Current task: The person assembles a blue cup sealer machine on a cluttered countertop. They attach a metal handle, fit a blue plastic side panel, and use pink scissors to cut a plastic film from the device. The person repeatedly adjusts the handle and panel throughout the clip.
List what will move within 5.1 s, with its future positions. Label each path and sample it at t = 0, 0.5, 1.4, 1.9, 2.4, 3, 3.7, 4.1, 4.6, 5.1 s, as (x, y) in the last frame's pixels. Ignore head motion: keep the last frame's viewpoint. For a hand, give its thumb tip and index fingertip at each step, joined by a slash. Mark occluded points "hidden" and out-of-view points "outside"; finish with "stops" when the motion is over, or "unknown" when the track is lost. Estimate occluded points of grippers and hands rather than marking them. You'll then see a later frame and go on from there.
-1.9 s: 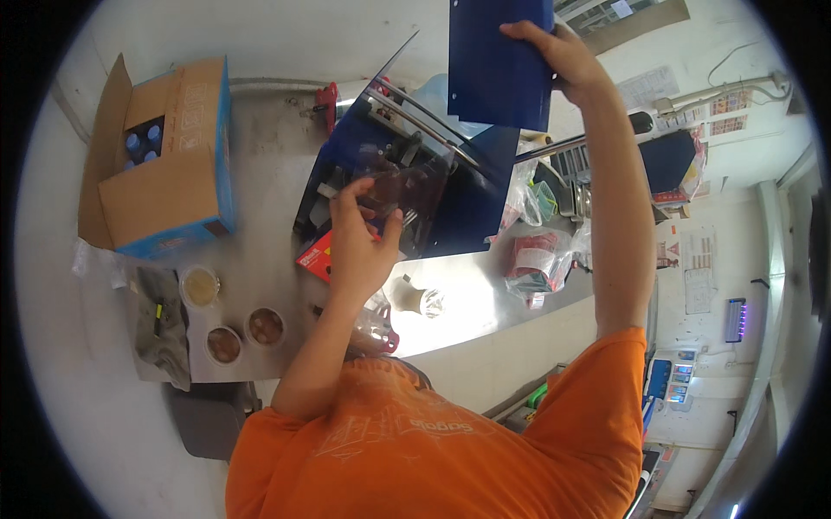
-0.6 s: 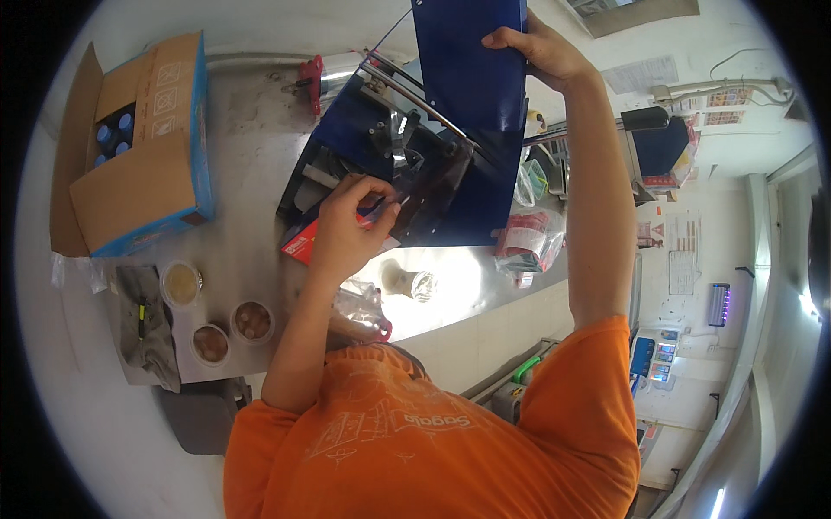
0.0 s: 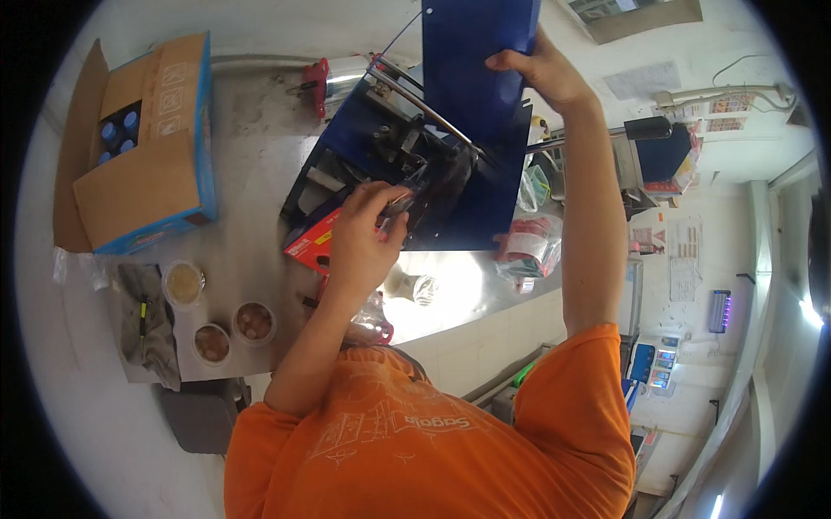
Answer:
blue plastic cover panel: (475, 65) (492, 67) (478, 78) (496, 69) (494, 66) (494, 66) (439, 110) (411, 121) (410, 125) (403, 121)
left hand: (401, 215)/(405, 191) (411, 228)/(394, 198) (391, 202)/(383, 195) (432, 252)/(425, 216) (428, 259)/(423, 219) (411, 223)/(411, 190) (400, 208)/(395, 178) (409, 217)/(409, 193) (403, 227)/(407, 200) (384, 205)/(375, 166)
right hand: (493, 59)/(501, 17) (505, 37)/(507, 9) (501, 67)/(496, 12) (512, 67)/outside (521, 66)/outside (496, 49)/outside (448, 99)/(447, 33) (429, 99)/(422, 55) (432, 94)/(428, 59) (434, 99)/(429, 53)

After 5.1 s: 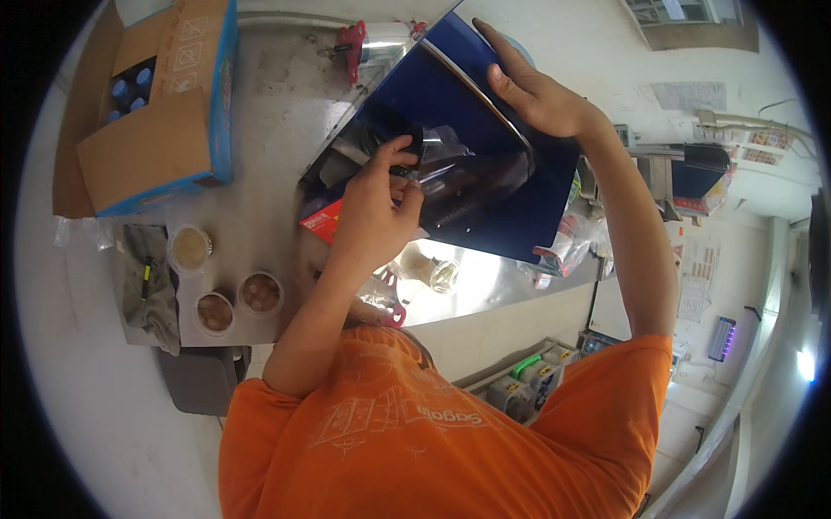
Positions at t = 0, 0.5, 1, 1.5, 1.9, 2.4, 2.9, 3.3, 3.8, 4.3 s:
blue plastic cover panel: (444, 97) (442, 91) (431, 101) (457, 94) (438, 79) (489, 60) (479, 85) (463, 98) (471, 96) (474, 106)
clear plastic film: (470, 179) (458, 166) (458, 166) (458, 166) hidden hidden hidden hidden hidden hidden
left hand: (414, 188)/(408, 143) (363, 117)/(329, 50) (360, 87)/(354, 56) (354, 83)/(342, 47) (495, 58)/(517, 47) (476, 107)/(493, 69) (496, 90)/(479, 80) (488, 108)/(479, 94) (468, 139)/(478, 92) (494, 135)/(507, 102)
right hand: (483, 79)/(480, 27) (481, 36)/(470, 26) (461, 39)/(453, 25) (448, 37)/(458, 35) (421, 97)/(460, 51) (585, 139)/(584, 113) (528, 140)/(519, 114) (497, 117)/(484, 101) (476, 35)/(436, 82) (460, 22)/(382, 60)

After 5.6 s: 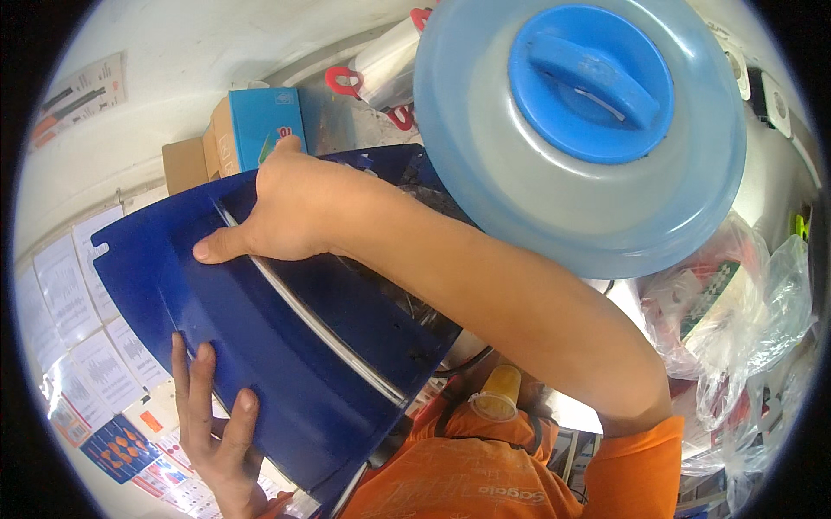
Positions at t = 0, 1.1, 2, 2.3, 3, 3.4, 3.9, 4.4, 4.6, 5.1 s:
blue plastic cover panel: (273, 350) (281, 343) (255, 348) (232, 400) (224, 392) (270, 300) (287, 300) (287, 305) (287, 295) (280, 294)
clear plastic film: hidden hidden hidden hidden (288, 423) (347, 385) (369, 384) (359, 386) (369, 385) (360, 382)
left hand: (251, 401)/(253, 379) (302, 480)/(275, 409) (284, 444)/(276, 378) (252, 400)/(245, 357) (210, 374)/(203, 371) (345, 353)/(314, 304) (328, 320)/(306, 254) (318, 321)/(292, 257) (326, 324)/(298, 255) (308, 327)/(298, 257)
right hand: (209, 265)/(302, 159) (226, 262)/(271, 201) (275, 387)/(297, 320) outside (304, 466)/(280, 437) (178, 365)/(127, 310) (274, 349)/(248, 247) (271, 351)/(234, 246) (271, 348)/(236, 243) (263, 347)/(241, 236)

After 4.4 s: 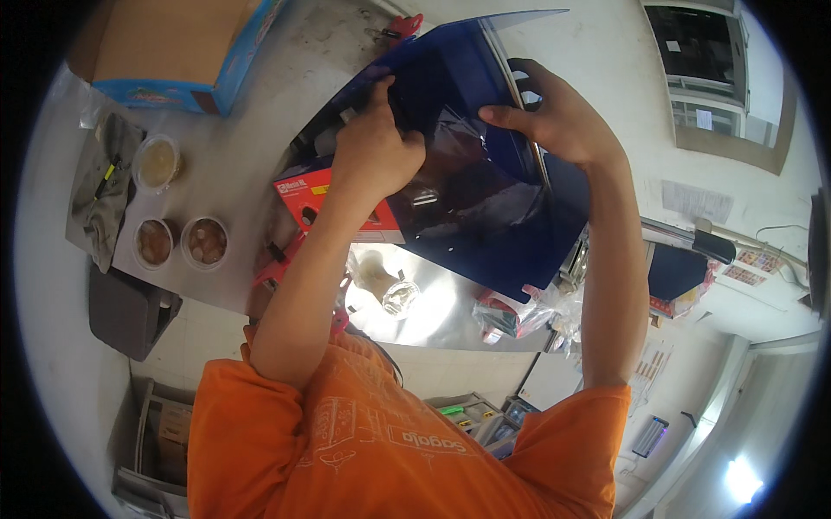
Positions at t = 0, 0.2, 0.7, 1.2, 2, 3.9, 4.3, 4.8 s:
clear plastic film: (470, 179) (470, 181) (461, 181) (460, 183) (458, 181) (450, 188) stops
left hand: (410, 132)/(384, 76) (414, 138)/(384, 79) (411, 131)/(383, 80) (412, 131)/(384, 80) (388, 139)/(381, 88) (391, 133)/(397, 78) (397, 138)/(393, 83) (398, 139)/(389, 82)
right hand: (484, 118)/(514, 67) (485, 115)/(511, 67) (482, 111)/(510, 66) (472, 128)/(508, 62) (484, 113)/(497, 69) (503, 56)/(484, 73) (490, 37)/(457, 56) (492, 31)/(458, 53)

